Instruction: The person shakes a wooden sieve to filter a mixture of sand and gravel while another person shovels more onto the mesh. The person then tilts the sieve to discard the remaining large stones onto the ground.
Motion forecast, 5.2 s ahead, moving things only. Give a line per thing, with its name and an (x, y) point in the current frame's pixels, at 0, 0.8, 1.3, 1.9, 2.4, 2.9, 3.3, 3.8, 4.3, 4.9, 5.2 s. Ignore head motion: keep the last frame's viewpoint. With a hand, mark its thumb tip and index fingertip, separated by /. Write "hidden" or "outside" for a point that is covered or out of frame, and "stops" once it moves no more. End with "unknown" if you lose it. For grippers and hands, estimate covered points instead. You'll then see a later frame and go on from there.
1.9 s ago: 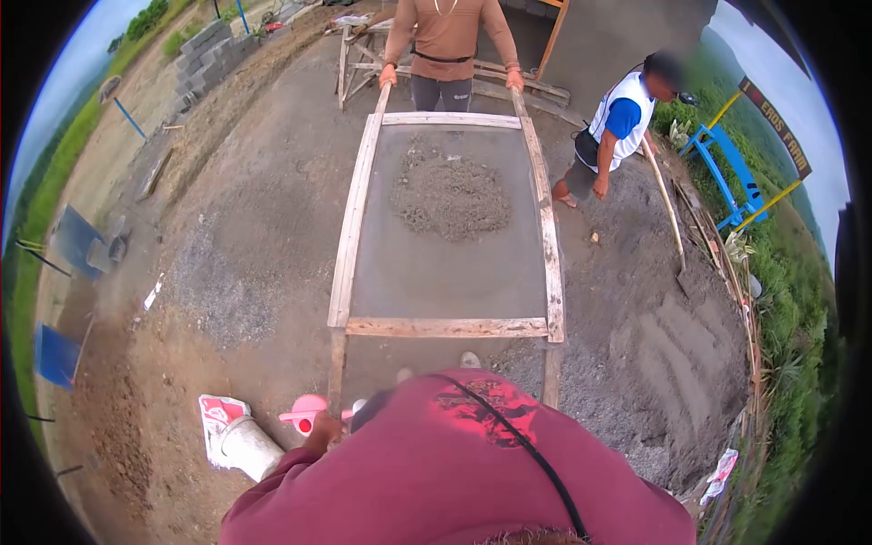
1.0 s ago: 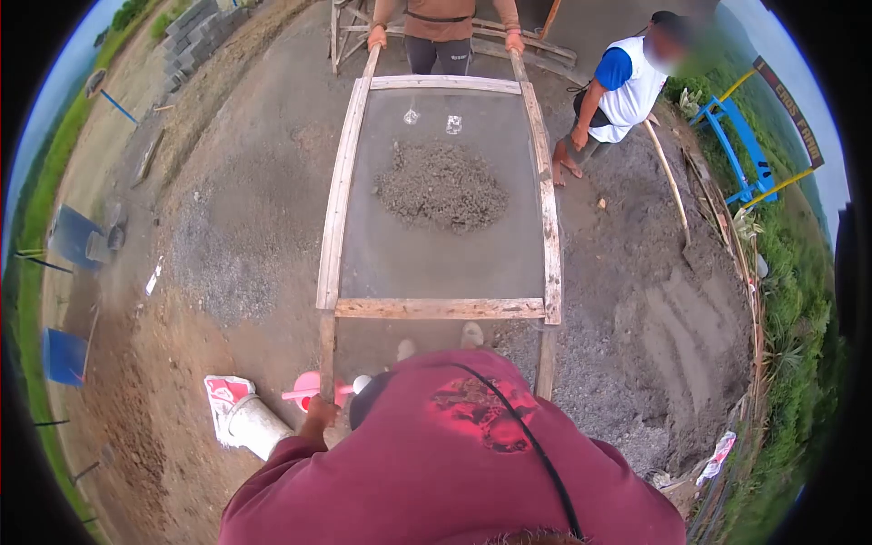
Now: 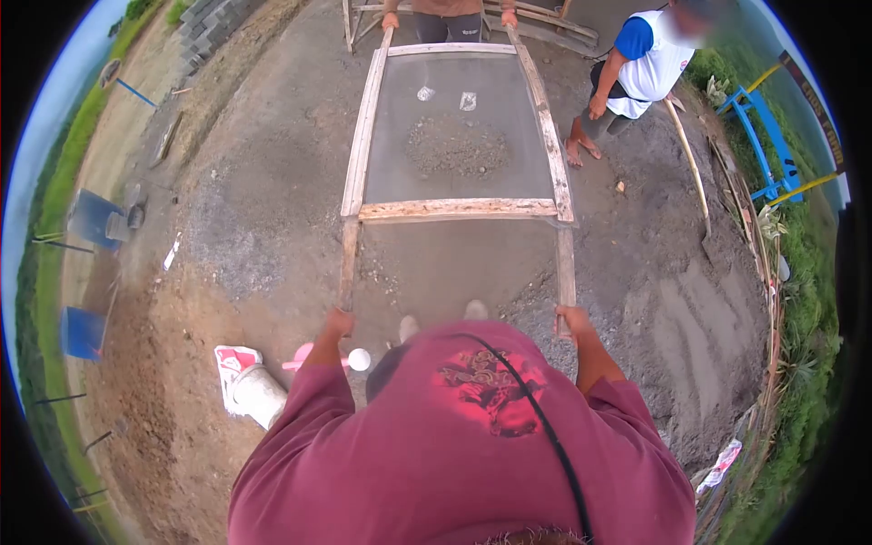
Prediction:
wooden-framed mesh sieve: (455, 128) (440, 151) (431, 111) (430, 109) (451, 169) (450, 90) (459, 166) (413, 89) (411, 156) (421, 133) (449, 161)
left hand: (352, 317)/(348, 320) (328, 359)/(324, 355) (322, 297)/(318, 300) (326, 284)/(321, 290) (353, 386)/(346, 382) (342, 267)/(337, 273) (361, 387)/(352, 382) (308, 259)/(307, 263) (316, 365)/(312, 363) (329, 331)/(323, 335) (346, 382)/(338, 383)
right hand: (557, 310)/(556, 313) (526, 369)/(532, 370) (533, 303)/(534, 306) (541, 289)/(541, 291) (547, 390)/(555, 390) (568, 260)/(569, 262) (551, 385)/(556, 387) (538, 260)/(541, 262) (504, 394)/(509, 394) (531, 338)/(531, 339) (541, 376)/(544, 378)

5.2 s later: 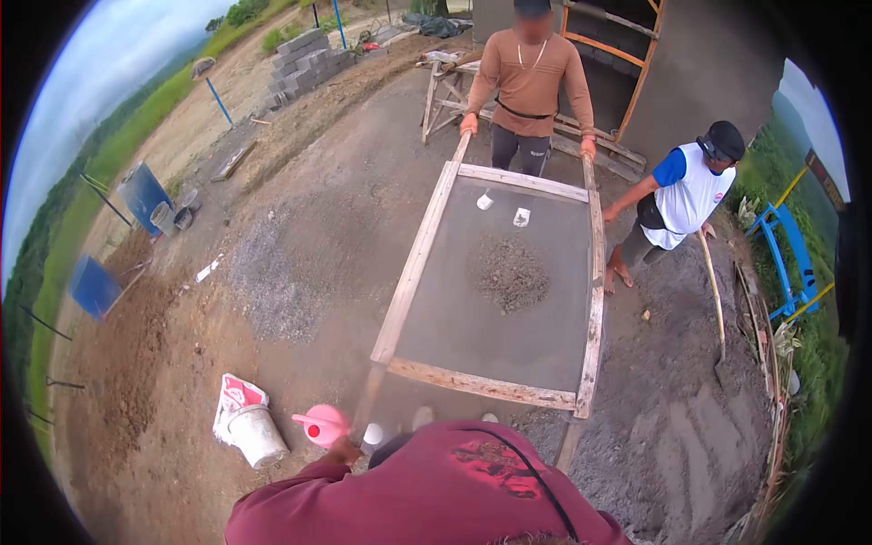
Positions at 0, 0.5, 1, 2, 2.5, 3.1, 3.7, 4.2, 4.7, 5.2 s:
wooden-framed mesh sieve: (507, 275) (522, 245) (512, 257) (517, 245) (535, 249) (349, 197) (450, 232) (492, 233) (522, 246) (509, 236)
left hand: (364, 448)/(354, 447) (389, 398)/(383, 398) (369, 404)/(361, 403) (373, 393)/(366, 391) (428, 424)/(420, 426) (258, 337)/(257, 341) (359, 393)/(352, 396) (375, 393)/(364, 388) (391, 402)/(378, 403) (369, 391)/(355, 389)
right hand: (547, 479)/(550, 481) (575, 433)/(574, 436) (552, 448)/(553, 451) (561, 438)/(561, 440) (625, 453)/(625, 456) (411, 386)/(420, 381) (531, 414)/(534, 413) (567, 411)/(567, 414) (579, 428)/(577, 432) (554, 432)/(553, 436)

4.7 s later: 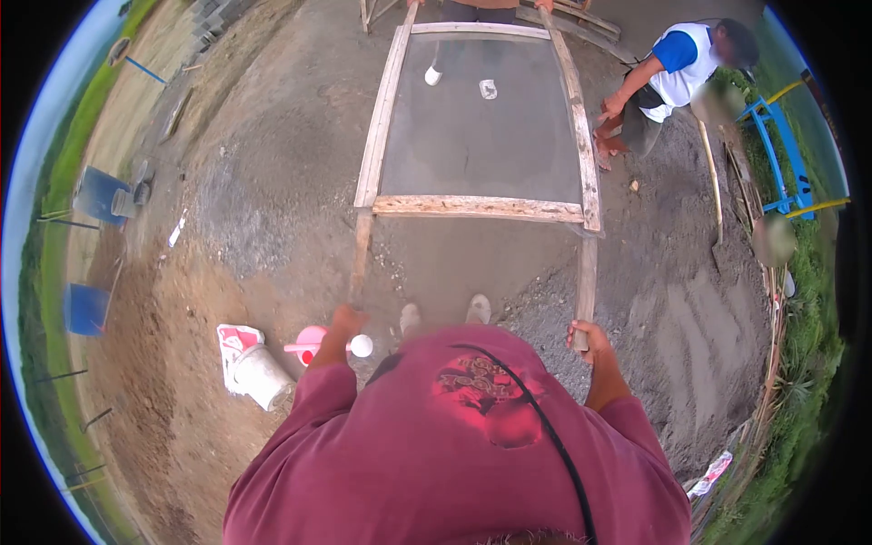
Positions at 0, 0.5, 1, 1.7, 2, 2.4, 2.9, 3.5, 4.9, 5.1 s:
wooden-framed mesh sieve: (481, 116) (461, 106) (446, 113) (437, 125) (433, 126) (427, 126) (437, 129) (421, 126) (464, 165) (479, 145)
left hand: (366, 316)/(354, 319) (340, 309)/(327, 311) (334, 313)/(323, 314) (325, 327)/(316, 329) (330, 332)/(320, 334) (326, 333)/(317, 336) (323, 331)/(314, 330) (312, 327)/(309, 326) (325, 370)/(323, 370) (336, 337)/(335, 340)
right hand: (574, 322)/(573, 325) (546, 329)/(546, 333) (530, 341)/(530, 345) (524, 342)/(524, 345) (532, 335)/(532, 339) (530, 332)/(530, 336) (524, 341)/(525, 345) (520, 334)/(521, 341) (522, 402)/(522, 404) (536, 374)/(534, 377)

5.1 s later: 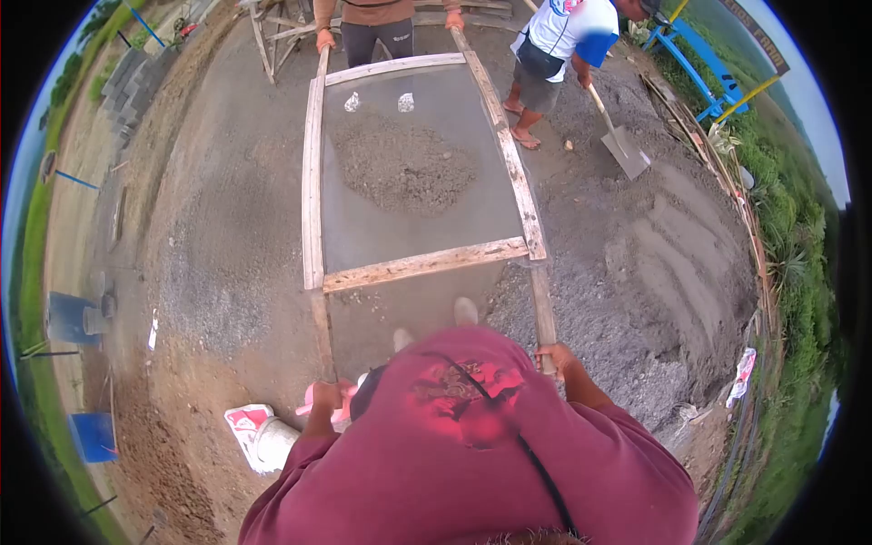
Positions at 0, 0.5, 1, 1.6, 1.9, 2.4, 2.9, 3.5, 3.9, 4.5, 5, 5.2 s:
wooden-framed mesh sieve: (411, 161) (418, 144) (412, 127) (415, 171) (413, 137) (413, 153) (402, 125) (413, 184) (416, 110) (411, 185) (405, 111) (408, 164)
left hand: (341, 384)/(340, 388) (337, 363)/(338, 367) (332, 332)/(333, 337) (355, 406)/(354, 407) (332, 351)/(335, 357) (345, 377)/(346, 384) (318, 333)/(321, 337) (355, 405)/(358, 413) (312, 315)/(314, 320) (358, 401)/(357, 406) (306, 312)/(310, 317) (338, 387)/(339, 392)
right hand: (537, 351)/(537, 354) (543, 322)/(542, 325) (541, 284)/(543, 288) (548, 363)/(549, 364) (536, 303)/(536, 305) (541, 335)/(541, 337) (531, 284)/(533, 286) (543, 385)/(547, 382) (538, 263)/(538, 264) (538, 395)/(539, 386) (538, 257)/(538, 259) (533, 347)/(535, 349)

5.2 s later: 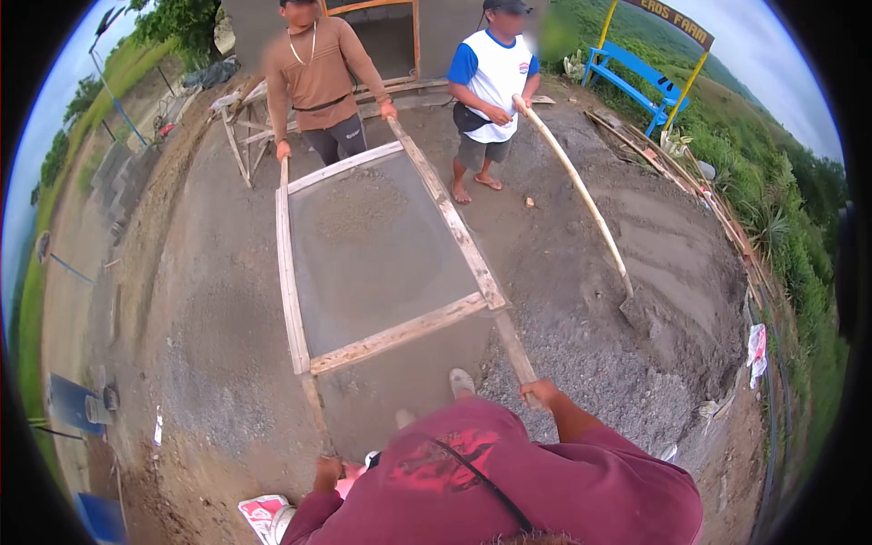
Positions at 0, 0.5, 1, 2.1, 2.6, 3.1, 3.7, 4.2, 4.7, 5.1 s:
wooden-framed mesh sieve: (373, 249) (361, 228) (377, 273) (370, 273) (339, 199) (361, 260) (362, 243) (348, 219) (372, 260) (361, 228)
left hand: (340, 458)/(343, 462) (316, 424)/(318, 428) (360, 495)/(352, 495) (352, 491)/(353, 494) (291, 384)/(293, 389) (343, 479)/(342, 481) (336, 454)/(337, 458) (312, 412)/(313, 416) (354, 480)/(352, 483) (328, 430)/(328, 433)
right hand: (520, 391)/(523, 393) (504, 353)/(506, 352) (537, 433)/(539, 433) (527, 427)/(531, 428) (485, 306)/(488, 309) (521, 414)/(522, 415) (512, 384)/(513, 385) (493, 336)/(496, 338) (530, 409)/(532, 410) (506, 354)/(508, 356)

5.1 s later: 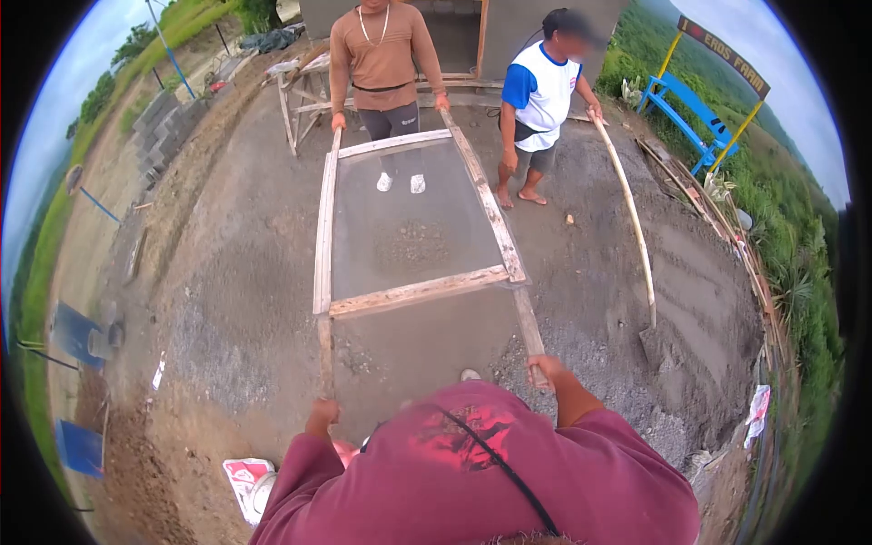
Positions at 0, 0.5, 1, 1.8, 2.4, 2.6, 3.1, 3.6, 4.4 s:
wooden-framed mesh sieve: (409, 214) (415, 241) (404, 195) (403, 222) (418, 251) (421, 237) (435, 230) (407, 261) (368, 224)
left hand: (336, 407)/(335, 410) (353, 449)/(352, 451) (323, 380)/(323, 386) (337, 418)/(335, 422) (358, 466)/(353, 462) (359, 448)/(356, 449) (383, 418)/(380, 423) (384, 433)/(383, 438) (350, 416)/(350, 419)
right hand: (528, 364)/(529, 366) (539, 413)/(541, 415) (525, 341)/(526, 343) (528, 384)/(527, 387) (545, 418)/(546, 418) (545, 408)/(544, 410) (570, 365)/(571, 368) (567, 391)/(569, 394) (519, 361)/(527, 363)

